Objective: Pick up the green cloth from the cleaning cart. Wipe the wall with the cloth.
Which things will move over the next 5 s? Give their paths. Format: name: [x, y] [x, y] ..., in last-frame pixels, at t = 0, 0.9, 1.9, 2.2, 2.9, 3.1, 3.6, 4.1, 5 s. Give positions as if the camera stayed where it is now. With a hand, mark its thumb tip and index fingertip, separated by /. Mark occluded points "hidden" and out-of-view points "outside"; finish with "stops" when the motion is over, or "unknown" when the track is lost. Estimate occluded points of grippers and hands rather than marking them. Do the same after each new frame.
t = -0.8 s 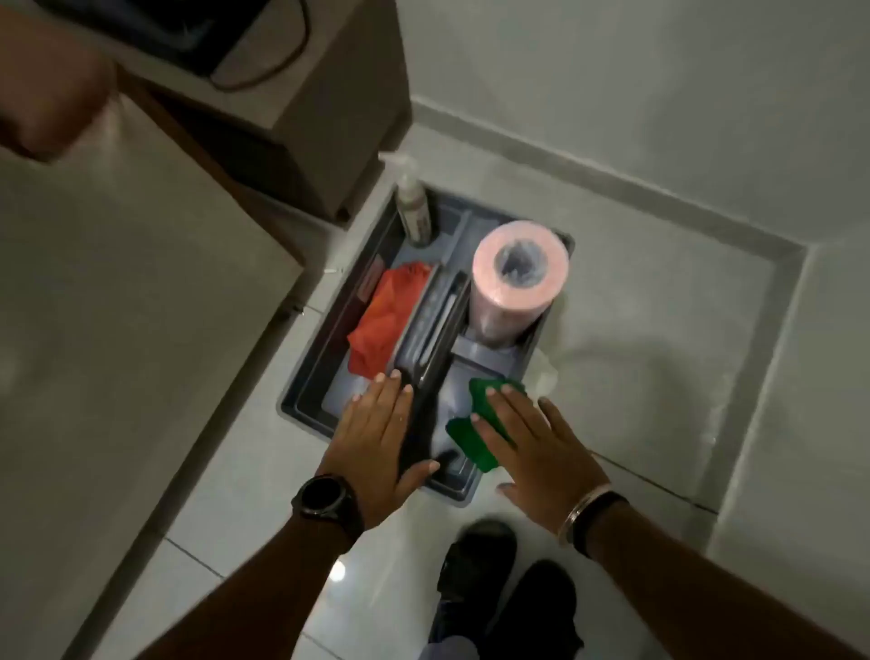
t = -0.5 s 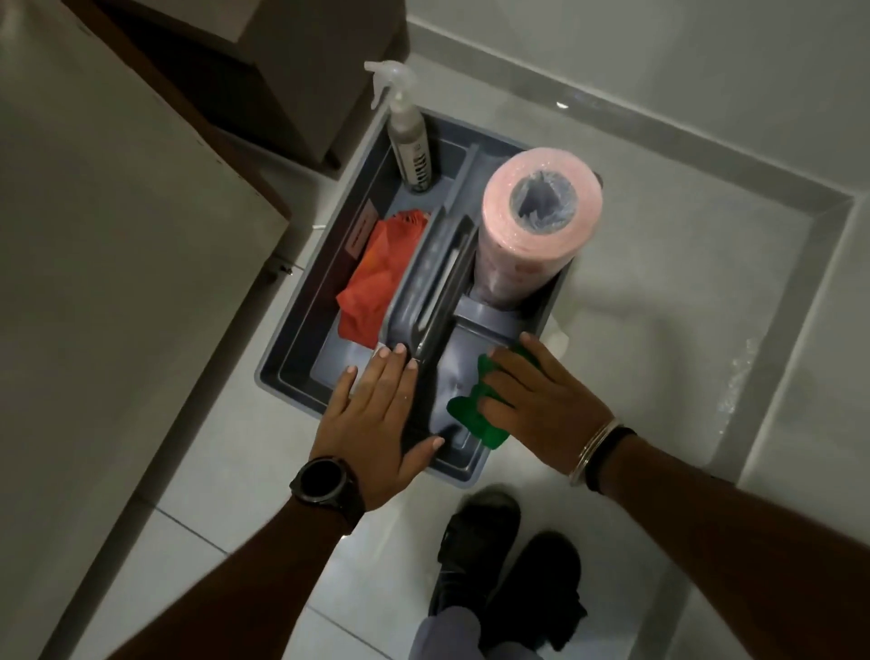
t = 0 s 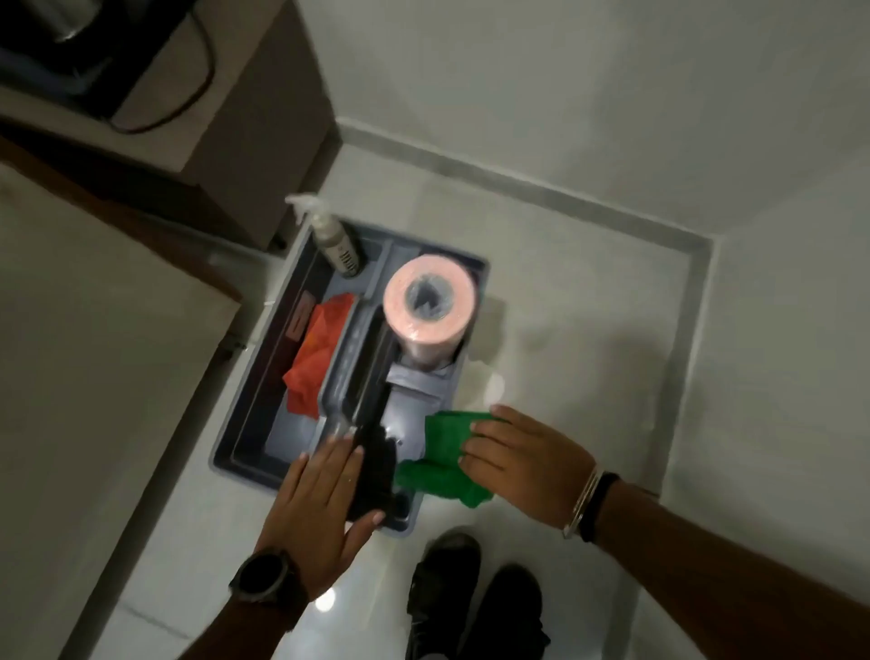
green cloth: [449, 457] [643, 370] [628, 447] [639, 397] [645, 361] [630, 416] [612, 491] [628, 441] [638, 378]
left hand: [381, 504]/[358, 457] [547, 454]/[527, 403] stops
right hand: [481, 463]/[470, 464] [644, 382]/[644, 361] [596, 460]/[624, 443] [609, 409]/[642, 393] [616, 373]/[644, 357] [601, 429]/[628, 413] [582, 509]/[607, 491] [599, 453]/[624, 436] [616, 394]/[634, 377]

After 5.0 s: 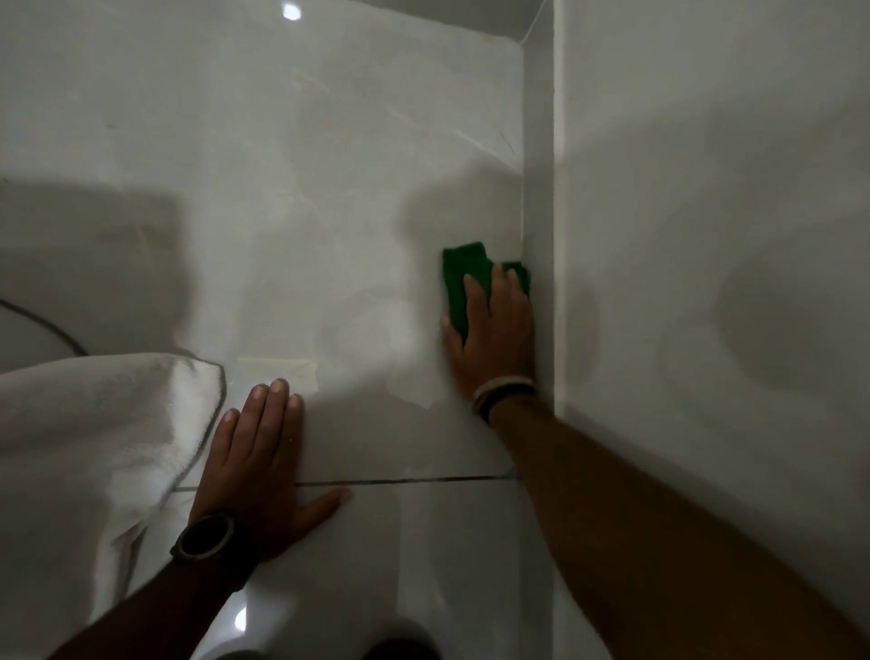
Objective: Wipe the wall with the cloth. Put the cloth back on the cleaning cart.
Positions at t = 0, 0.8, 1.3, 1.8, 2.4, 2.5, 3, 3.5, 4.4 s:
green cloth: [478, 283] [478, 346] [481, 250] [475, 493] [481, 295] [480, 256] [477, 396] [477, 519] hidden
left hand: [344, 487]/[290, 399] [345, 487]/[292, 398] [346, 489]/[294, 397] [345, 486]/[292, 397] [346, 485]/[292, 397] [345, 486]/[292, 397] [345, 486]/[295, 397] [311, 573]/[234, 445] unknown
right hand: [450, 322]/[474, 282] [442, 379]/[475, 334] [450, 288]/[478, 247] [438, 540]/[464, 489] [445, 330]/[476, 288] [446, 290]/[476, 248] [450, 440]/[472, 391] [507, 580]/[509, 520] unknown

